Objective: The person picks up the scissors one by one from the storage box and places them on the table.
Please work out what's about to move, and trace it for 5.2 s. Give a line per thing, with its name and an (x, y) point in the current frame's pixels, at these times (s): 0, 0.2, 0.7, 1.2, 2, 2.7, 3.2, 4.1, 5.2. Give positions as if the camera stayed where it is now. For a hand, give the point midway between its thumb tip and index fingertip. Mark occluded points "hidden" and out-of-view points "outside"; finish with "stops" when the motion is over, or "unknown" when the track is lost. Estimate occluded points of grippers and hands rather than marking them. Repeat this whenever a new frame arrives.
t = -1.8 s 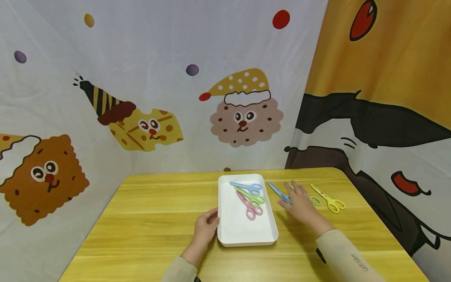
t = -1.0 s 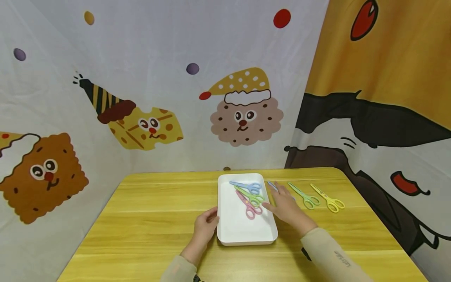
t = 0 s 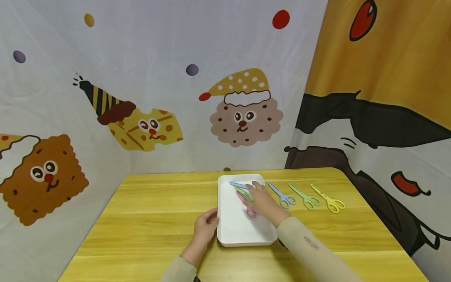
green scissors: (246, 195) (246, 195) (243, 193) (243, 193) (242, 196) (242, 196) (242, 196) (247, 192) (268, 192)
right hand: (246, 194) (245, 196) (248, 200) (248, 202) (247, 202) (248, 204) (248, 202) (252, 199) (275, 199)

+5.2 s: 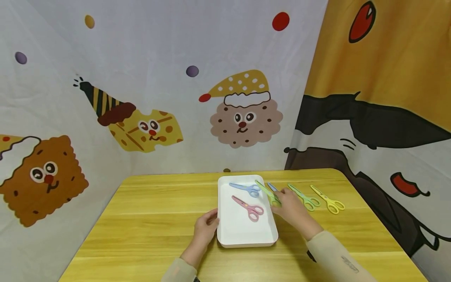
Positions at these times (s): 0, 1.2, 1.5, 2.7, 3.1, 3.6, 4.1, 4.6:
green scissors: (268, 193) (284, 203) (284, 206) (283, 215) stops
right hand: (275, 200) (290, 209) (290, 214) (289, 225) stops

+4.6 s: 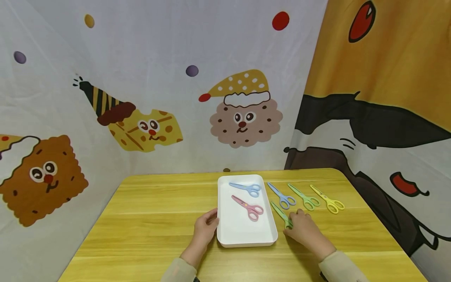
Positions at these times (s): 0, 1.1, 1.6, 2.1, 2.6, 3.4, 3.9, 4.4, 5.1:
right hand: (289, 228) (274, 204) (264, 205) (255, 204) (248, 206) (244, 210) (247, 213) (251, 217) (250, 217)

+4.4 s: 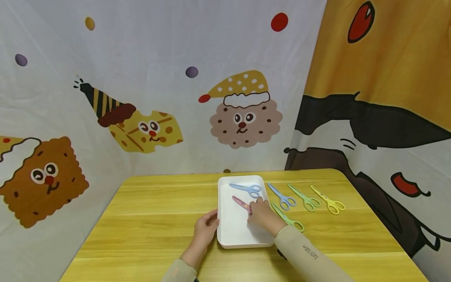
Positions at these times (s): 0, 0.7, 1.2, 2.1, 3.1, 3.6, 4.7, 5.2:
pink scissors: (242, 205) (243, 206) (243, 206) (253, 200) (283, 198) (292, 203) (305, 210) (309, 213)
right hand: (251, 218) (251, 218) (251, 218) (258, 209) (289, 206) (298, 212) (313, 220) (317, 223)

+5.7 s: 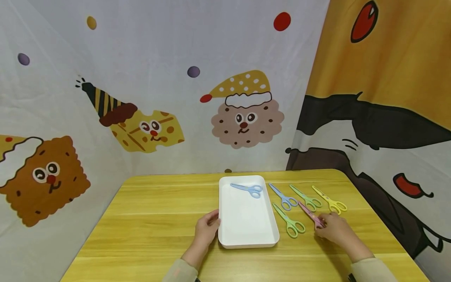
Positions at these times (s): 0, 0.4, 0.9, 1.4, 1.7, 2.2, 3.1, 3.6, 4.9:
right hand: (320, 227) (320, 227) (321, 227) (322, 229) (321, 229) (321, 228) (313, 214) (305, 211) (269, 197)

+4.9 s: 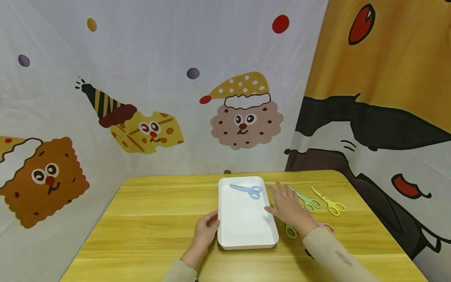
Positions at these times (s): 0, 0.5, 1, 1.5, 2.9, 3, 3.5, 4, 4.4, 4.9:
right hand: (269, 197) (257, 197) (246, 196) (243, 192) (246, 198) (246, 199) (247, 200) (247, 199) (250, 197) (257, 196)

